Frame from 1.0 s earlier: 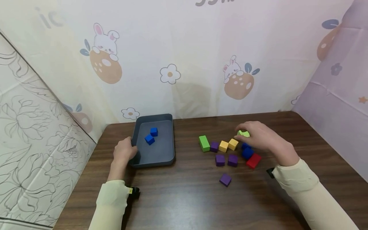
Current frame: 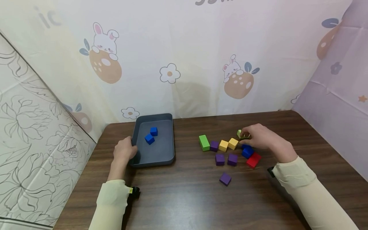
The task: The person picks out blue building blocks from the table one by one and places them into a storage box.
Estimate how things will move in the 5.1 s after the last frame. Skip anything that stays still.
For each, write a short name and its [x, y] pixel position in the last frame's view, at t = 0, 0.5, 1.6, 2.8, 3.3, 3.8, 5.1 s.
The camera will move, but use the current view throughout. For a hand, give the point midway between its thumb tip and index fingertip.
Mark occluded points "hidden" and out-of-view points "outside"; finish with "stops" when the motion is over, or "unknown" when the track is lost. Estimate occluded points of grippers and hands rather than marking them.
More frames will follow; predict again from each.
blue cube block: [245, 147] [245, 142] [246, 140] stops

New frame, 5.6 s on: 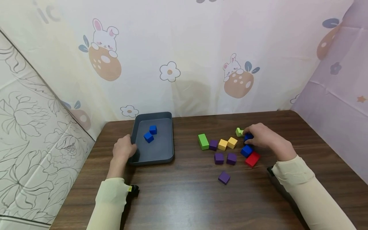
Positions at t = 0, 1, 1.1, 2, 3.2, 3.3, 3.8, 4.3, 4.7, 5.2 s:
blue cube block: [248, 137] [236, 134] [235, 133] [220, 127] [195, 126] [193, 127] [184, 128] [176, 129] [172, 131] [165, 133]
right hand: [251, 140] [238, 138] [237, 137] [221, 130] [196, 131] [194, 130] [185, 130] [177, 133] [172, 134] [165, 136]

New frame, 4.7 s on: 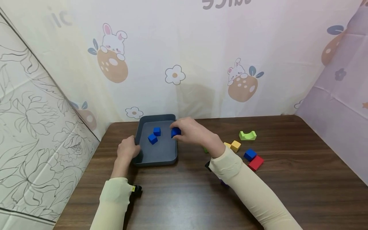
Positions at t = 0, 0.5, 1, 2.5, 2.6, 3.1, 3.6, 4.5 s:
blue cube block: [176, 132] [169, 135] [165, 139] [157, 142] [157, 141] [159, 140] stops
right hand: [177, 136] [170, 137] [165, 141] [159, 144] [159, 144] [162, 143] stops

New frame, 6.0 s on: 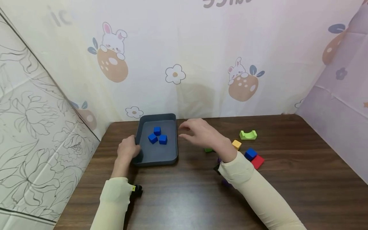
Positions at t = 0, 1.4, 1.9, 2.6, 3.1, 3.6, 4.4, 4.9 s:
blue cube block: [251, 154] [251, 154] [251, 154] [251, 154] [251, 154] [250, 154] [250, 151] [249, 146]
right hand: [185, 135] [235, 139] [244, 146] [248, 149] [248, 153] [250, 155] [252, 153] [250, 150]

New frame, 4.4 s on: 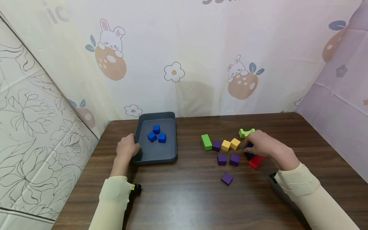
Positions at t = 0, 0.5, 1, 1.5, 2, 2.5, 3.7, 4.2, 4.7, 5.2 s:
blue cube block: [249, 149] [248, 144] [240, 140] [227, 130] [217, 125] [208, 119] [178, 125] [167, 129] [159, 134] [152, 142]
right hand: [251, 151] [249, 148] [240, 145] [228, 136] [219, 132] [210, 126] [180, 131] [170, 134] [163, 140] [157, 147]

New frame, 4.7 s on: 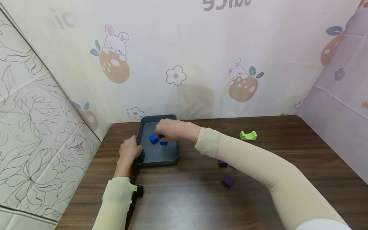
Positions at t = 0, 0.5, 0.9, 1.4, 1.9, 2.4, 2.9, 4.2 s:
blue cube block: [161, 136] [154, 143] [153, 148] [151, 150] [154, 150] [157, 149] stops
right hand: [165, 141] [160, 148] [159, 151] [157, 154] [159, 154] [160, 152] [162, 144] [185, 137]

